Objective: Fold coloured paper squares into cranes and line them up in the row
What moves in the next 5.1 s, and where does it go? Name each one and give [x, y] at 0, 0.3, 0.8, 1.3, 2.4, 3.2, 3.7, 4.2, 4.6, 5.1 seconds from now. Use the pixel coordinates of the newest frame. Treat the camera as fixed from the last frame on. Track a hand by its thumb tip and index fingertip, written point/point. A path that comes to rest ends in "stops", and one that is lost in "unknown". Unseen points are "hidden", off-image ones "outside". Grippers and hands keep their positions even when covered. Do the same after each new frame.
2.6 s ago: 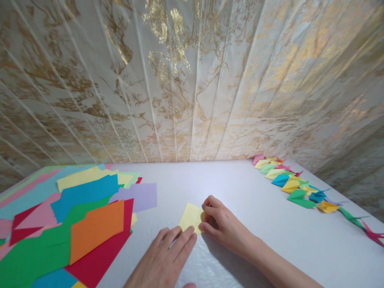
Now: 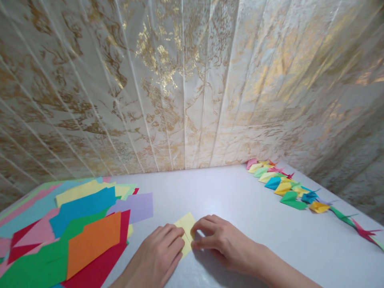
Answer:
left hand: [177, 252]/[186, 253] [177, 265]/[184, 255] [181, 253]/[183, 255] [179, 234]/[179, 246] [180, 233]/[180, 239] [168, 247]/[186, 237] [191, 287]/[189, 249] outside/[189, 255] [187, 287]/[190, 254] [182, 273]/[190, 251]
right hand: [207, 246]/[193, 253] [209, 253]/[193, 255] [198, 255]/[188, 256] [197, 244]/[192, 243] [196, 250]/[187, 253] [198, 255]/[187, 257] [191, 232]/[190, 231] [190, 228]/[190, 231] stops

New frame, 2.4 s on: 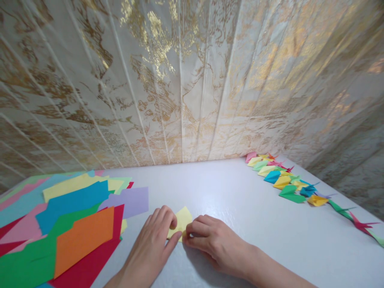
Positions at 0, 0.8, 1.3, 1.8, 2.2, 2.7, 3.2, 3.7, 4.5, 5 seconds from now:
left hand: [176, 229]/[175, 234] [162, 244]/[181, 233] [187, 283]/[185, 244] [183, 287]/[185, 250] [183, 282]/[186, 249] [177, 269]/[186, 247] [183, 281]/[188, 248] [187, 286]/[189, 248] [184, 284]/[188, 248] outside/[179, 246]
right hand: [192, 245]/[183, 248] [195, 250]/[183, 252] [187, 227]/[186, 226] [186, 222]/[186, 226] [186, 222]/[186, 225] [187, 222]/[186, 226] [187, 222]/[186, 225] [187, 230]/[186, 227] [198, 221]/[188, 216] [191, 244]/[180, 252]

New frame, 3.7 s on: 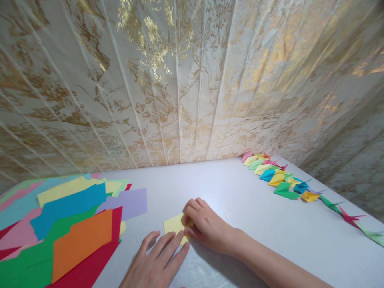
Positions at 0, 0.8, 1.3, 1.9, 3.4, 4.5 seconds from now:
left hand: [188, 283]/[189, 246] [185, 282]/[187, 247] outside/[178, 245] [166, 259]/[169, 229] [173, 233]/[179, 222] [164, 229]/[177, 208]
right hand: [186, 229]/[185, 226] [196, 220]/[187, 216] [190, 242]/[180, 250] [195, 242]/[180, 252] [188, 222]/[183, 227] [183, 218]/[175, 219]

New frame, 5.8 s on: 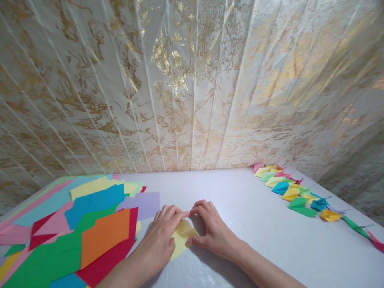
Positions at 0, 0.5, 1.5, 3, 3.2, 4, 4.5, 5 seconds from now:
pale yellow folded paper: [183, 236] [184, 235] [184, 224] [185, 223] [184, 223] [180, 213] [182, 207] [186, 212]
left hand: [169, 239]/[191, 223] [166, 231]/[181, 230] [176, 225]/[178, 230] [169, 233]/[178, 229] [169, 233]/[178, 229] [177, 219]/[177, 204] [188, 208]/[184, 199] [189, 211]/[186, 205]
right hand: [191, 240]/[189, 221] [195, 234]/[188, 237] [192, 219]/[188, 218] [206, 218]/[193, 208] [196, 222]/[188, 214] [190, 218]/[188, 220] [190, 215]/[185, 216] [189, 220]/[185, 212]

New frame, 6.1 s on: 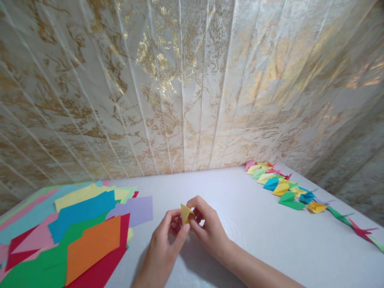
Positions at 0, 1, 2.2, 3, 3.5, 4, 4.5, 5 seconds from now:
pale yellow folded paper: [185, 214] [180, 221] [178, 213] stops
left hand: [187, 222]/[185, 214] [172, 217]/[177, 219] [176, 211]/[174, 231] [179, 213]/[182, 222] [180, 213]/[185, 221] [189, 220]/[188, 210] [184, 217]/[185, 217] [185, 216]/[184, 220]
right hand: [190, 219]/[185, 216] [185, 216]/[186, 213] [182, 220]/[181, 220] [186, 220]/[186, 222] [189, 221]/[186, 219] [188, 216]/[185, 219] [185, 215]/[184, 221] [188, 217]/[185, 221]

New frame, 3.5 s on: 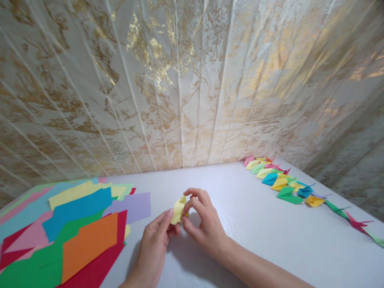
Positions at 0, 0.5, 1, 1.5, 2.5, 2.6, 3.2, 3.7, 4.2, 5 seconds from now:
left hand: [178, 210]/[182, 218] [186, 216]/[186, 206] [182, 214]/[182, 214] [183, 212]/[182, 216] [180, 221]/[184, 209] [178, 215]/[185, 204] [174, 208]/[181, 199] [176, 211]/[184, 204] [176, 212]/[182, 202] [178, 215]/[184, 208]
right hand: [187, 217]/[184, 216] [185, 212]/[183, 216] [182, 212]/[181, 218] [186, 213]/[183, 218] [186, 206]/[186, 209] [188, 206]/[186, 210] [185, 214]/[180, 216] [182, 209]/[184, 213] [187, 213]/[189, 213] [184, 217]/[177, 222]

